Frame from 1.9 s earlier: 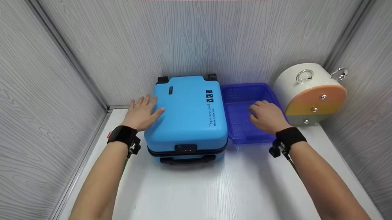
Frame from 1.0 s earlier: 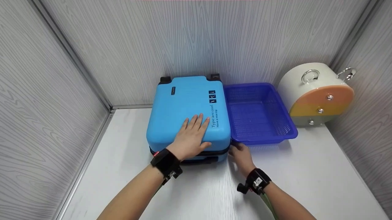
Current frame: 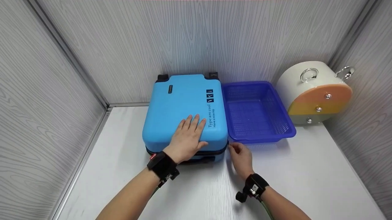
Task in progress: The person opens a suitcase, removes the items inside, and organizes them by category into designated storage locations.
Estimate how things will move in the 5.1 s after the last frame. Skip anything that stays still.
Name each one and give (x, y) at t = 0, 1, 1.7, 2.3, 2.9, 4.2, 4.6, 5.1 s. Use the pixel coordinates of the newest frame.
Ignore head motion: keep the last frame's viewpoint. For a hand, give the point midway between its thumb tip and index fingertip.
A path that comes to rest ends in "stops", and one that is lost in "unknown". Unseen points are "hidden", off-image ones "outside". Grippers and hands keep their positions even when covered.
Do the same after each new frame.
right hand: (226, 143) (211, 158) (204, 156) (206, 129) (203, 130) stops

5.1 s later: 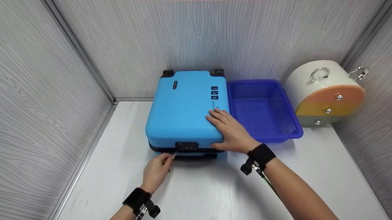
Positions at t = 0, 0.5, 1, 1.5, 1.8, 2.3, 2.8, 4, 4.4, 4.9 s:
light blue hard-shell suitcase: (187, 115) (188, 115) (188, 115) (188, 114) (187, 114) (188, 114) (188, 114) (182, 121) stops
left hand: (172, 155) (153, 152) (142, 142) (142, 132) (144, 126) (142, 117) (165, 123) (167, 140) (160, 139) (130, 112)

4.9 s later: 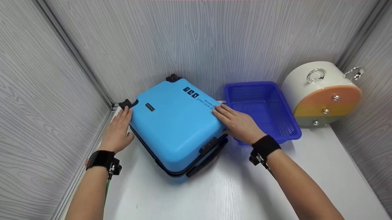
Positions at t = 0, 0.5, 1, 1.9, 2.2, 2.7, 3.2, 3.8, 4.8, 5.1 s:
light blue hard-shell suitcase: (178, 125) (181, 125) (179, 123) (180, 116) stops
left hand: (128, 118) (132, 114) (132, 117) (154, 125) (155, 125) (170, 134) (200, 149) (197, 149) (163, 147) (150, 147)
right hand: (216, 119) (173, 149) (176, 146) (208, 120) stops

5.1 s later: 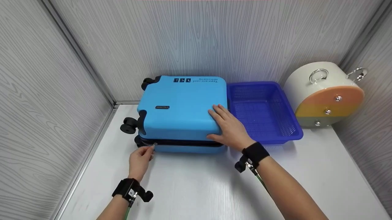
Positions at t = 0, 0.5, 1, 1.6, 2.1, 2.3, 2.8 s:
left hand: (151, 145) (135, 139) (129, 133) (150, 106) unknown

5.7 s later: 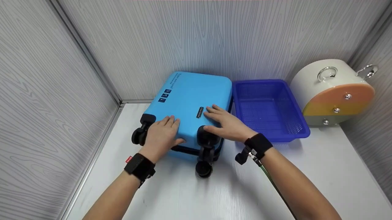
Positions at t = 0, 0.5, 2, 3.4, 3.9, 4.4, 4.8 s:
left hand: (179, 126) (189, 132) (209, 157) (191, 155) (172, 153) (154, 151) (145, 139)
right hand: (203, 116) (207, 119) (208, 121) (207, 120) (210, 119) (213, 119) (213, 119)

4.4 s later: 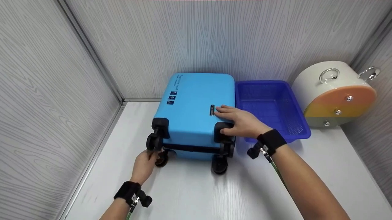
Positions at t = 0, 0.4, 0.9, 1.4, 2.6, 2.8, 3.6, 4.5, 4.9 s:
light blue hard-shell suitcase: (196, 116) (196, 116) (195, 115) (196, 115) (196, 115) (196, 115) (194, 114) (190, 113) (182, 112)
left hand: (156, 150) (147, 138) (151, 126) (145, 117) (182, 119) (181, 119) (180, 124) (154, 114) (136, 110)
right hand: (215, 119) (215, 118) (215, 118) (215, 118) (230, 117) (230, 117) (225, 108) (214, 139) (221, 148)

